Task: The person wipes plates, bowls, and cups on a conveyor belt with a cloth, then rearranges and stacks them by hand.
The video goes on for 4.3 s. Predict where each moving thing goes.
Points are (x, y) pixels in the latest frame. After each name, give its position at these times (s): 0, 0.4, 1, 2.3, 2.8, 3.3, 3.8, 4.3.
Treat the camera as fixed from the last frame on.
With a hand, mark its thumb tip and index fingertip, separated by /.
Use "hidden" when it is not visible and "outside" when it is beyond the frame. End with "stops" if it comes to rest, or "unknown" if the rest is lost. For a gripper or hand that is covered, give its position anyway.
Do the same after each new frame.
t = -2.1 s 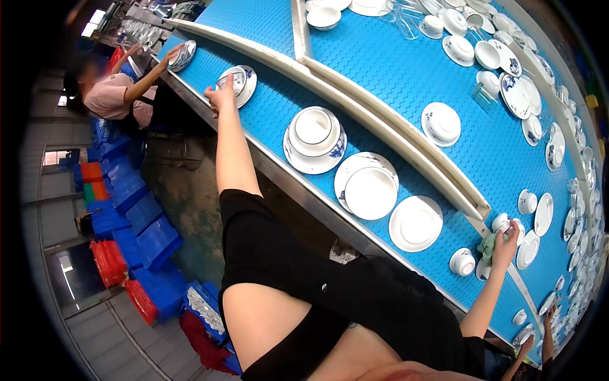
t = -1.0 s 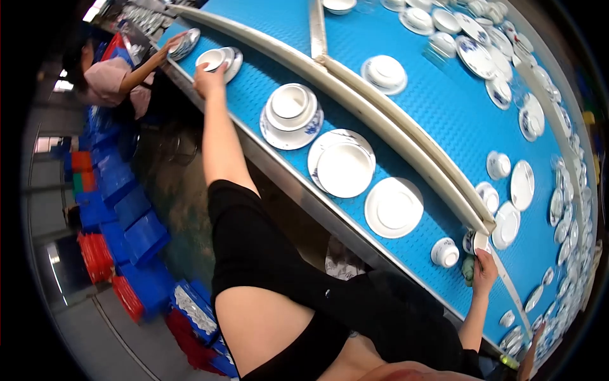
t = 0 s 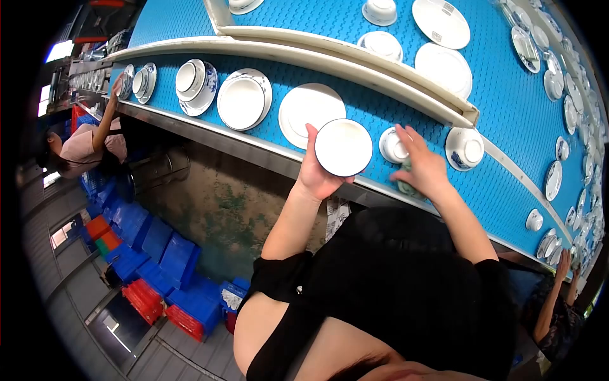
green cloth: (409, 181) (454, 195) (494, 237) (533, 277) (541, 282) (554, 285) (561, 281) (558, 279)
small shallow white bowl: (344, 147) (212, 104) (238, 107) (238, 107) hidden hidden hidden hidden
white cup with blue pattern: (394, 144) (420, 147) (454, 182) (528, 242) (537, 248) (552, 260) (566, 264) (564, 260)
white cup with blue pattern: (535, 220) (535, 220) (535, 220) (535, 220) (538, 214) (536, 218) (541, 226) (549, 229)
white plate with blue flowers: (310, 114) (310, 114) (302, 121) (522, 206) (412, 135) stops
left hand: (301, 126)/(352, 126) (203, 116)/(206, 110) (343, 110)/(324, 94) (537, 252)/(546, 240) (557, 233)/(555, 225) (559, 235)/(552, 229) (562, 242)/(555, 234) (567, 245)/(561, 238)
right hand: (400, 179)/(402, 132) (454, 150)/(432, 145) (510, 200)/(495, 196) (547, 262)/(543, 256) (554, 268)/(550, 262) (565, 272)/(563, 265) (571, 275)/(570, 268) (569, 269)/(565, 266)

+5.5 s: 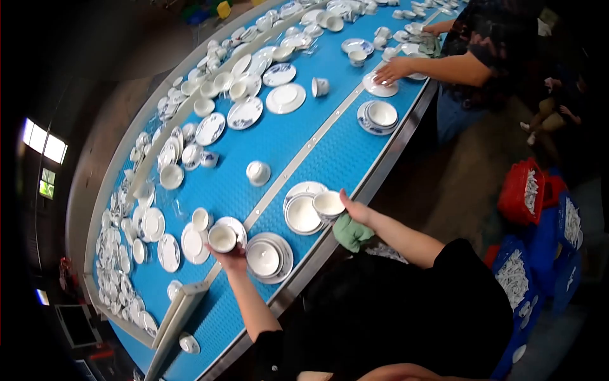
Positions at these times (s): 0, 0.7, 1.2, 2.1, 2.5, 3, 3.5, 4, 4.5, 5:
green cloth: (351, 231) (357, 194) (389, 167) (396, 137) (389, 117) (270, 138) (315, 108) (400, 22) (435, 30) (454, 21)
white cup with blue pattern: (329, 204) (328, 175) (349, 170) stops
white cup with blue pattern: (222, 238) (256, 238) (285, 221) (304, 222) stops
white plate with blue flowers: (231, 233) (231, 233) (231, 233) (231, 233) (231, 233) (290, 155) (315, 121) (366, 62) (426, 51) (437, 47)
large white bowl with blue pattern: (188, 343) (188, 343) (188, 343) (188, 343) (188, 343) (205, 330) (213, 319) (332, 159) (423, 27) (434, 23)
left hand: (204, 245)/(225, 230) (241, 238)/(264, 219) (264, 235)/(284, 213) (288, 222)/(272, 228) (242, 305)/(230, 321) (210, 327)/(201, 338) (209, 313)/(216, 332) (335, 175)/(308, 161) (416, 28)/(412, 22) (426, 16)/(425, 21)
right hand: (340, 190)/(328, 206) (333, 166)/(333, 169) (369, 150)/(363, 145) (375, 116)/(378, 124) (368, 96)/(370, 103) (291, 166)/(265, 149) (327, 126)/(312, 109) (399, 27)/(394, 21) (438, 34)/(433, 28) (447, 15)/(448, 21)

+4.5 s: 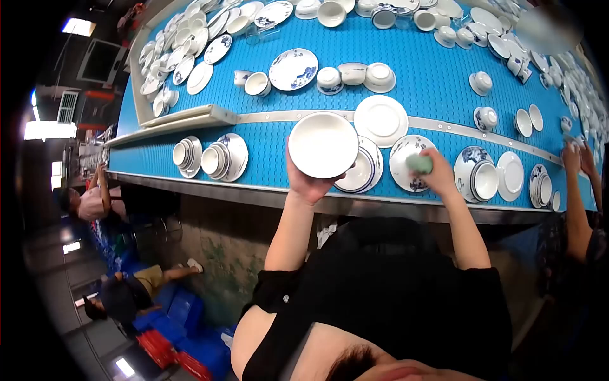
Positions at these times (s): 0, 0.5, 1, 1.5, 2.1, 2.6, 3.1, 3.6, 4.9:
green cloth: (419, 164) (463, 190) (458, 143) (521, 146) (509, 175) (518, 145) (503, 138) (527, 157) (480, 187)
white plate with blue flowers: (413, 163) (456, 175) stops
large white bowl with blue pattern: (324, 145) (430, 157) (461, 157) (464, 182) stops
small shallow white bowl: (523, 122) (523, 122) (523, 122) (520, 121) (489, 164) (465, 183) stops
small shallow white bowl: (536, 117) (536, 117) (536, 117) (536, 117) (536, 117) (536, 117) (498, 108) (507, 143) (527, 151)
white cup with blue pattern: (485, 118) (485, 118) (485, 118) (485, 118) (455, 148) (409, 175) stops
white cup with dark rim: (481, 83) (481, 83) (481, 83) (481, 83) (481, 83) (481, 83) (443, 73) (448, 112) (475, 214)
left hand: (285, 139)/(323, 126) (410, 138)/(422, 142) (448, 137)/(448, 134) (479, 145)/(473, 131) (441, 147)/(457, 139) (397, 171)/(397, 162) (443, 82)/(431, 63) (430, 103)/(430, 102) (485, 215)/(470, 200)
right hand: (413, 171)/(420, 159) (468, 174)/(461, 179) (458, 158)/(461, 142) (526, 133)/(518, 131) (503, 179)/(502, 170) (517, 136)/(515, 124) (501, 126)/(500, 119) (523, 155)/(523, 149) (480, 187)/(480, 177)

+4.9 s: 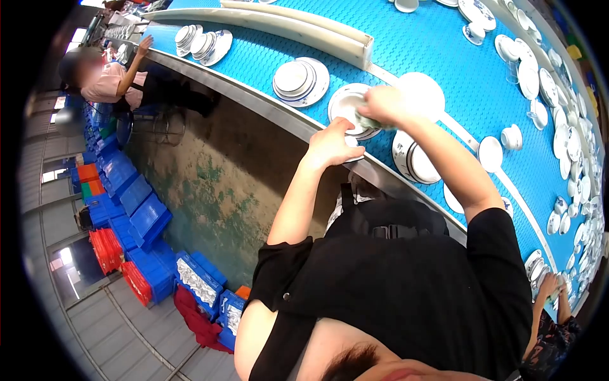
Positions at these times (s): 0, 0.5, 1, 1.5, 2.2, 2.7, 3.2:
green cloth: (368, 118) (426, 151) (474, 200) (479, 185) (528, 201) (511, 270) (512, 257)
small shallow white bowl: (490, 153) (490, 153) (490, 153) (490, 153) (509, 192) (524, 239) (524, 239)
white cup with dark rim: (350, 148) (413, 164) (416, 141) (358, 114) stops
white cup with blue pattern: (512, 137) (512, 137) (512, 137) (469, 153) (450, 178) (450, 178) hidden
small white cup: (507, 249) (507, 249) (507, 249) (507, 249) (507, 249) (500, 255) (500, 236)
white plate: (455, 198) (455, 198) (455, 198) (455, 198) (455, 198) (454, 190) (494, 189)
left hand: (360, 151)/(349, 129) (396, 141)/(409, 139) (426, 165)/(409, 125) (454, 167)/(442, 147) (487, 197)/(491, 181) (489, 201)/(489, 180) (515, 227)/(519, 224)
right hand: (364, 115)/(374, 109) (434, 187)/(438, 163) (493, 177)/(477, 170) (480, 184)/(477, 167) (515, 213)/(521, 203) (512, 260)/(512, 259) (516, 253)/(513, 246)

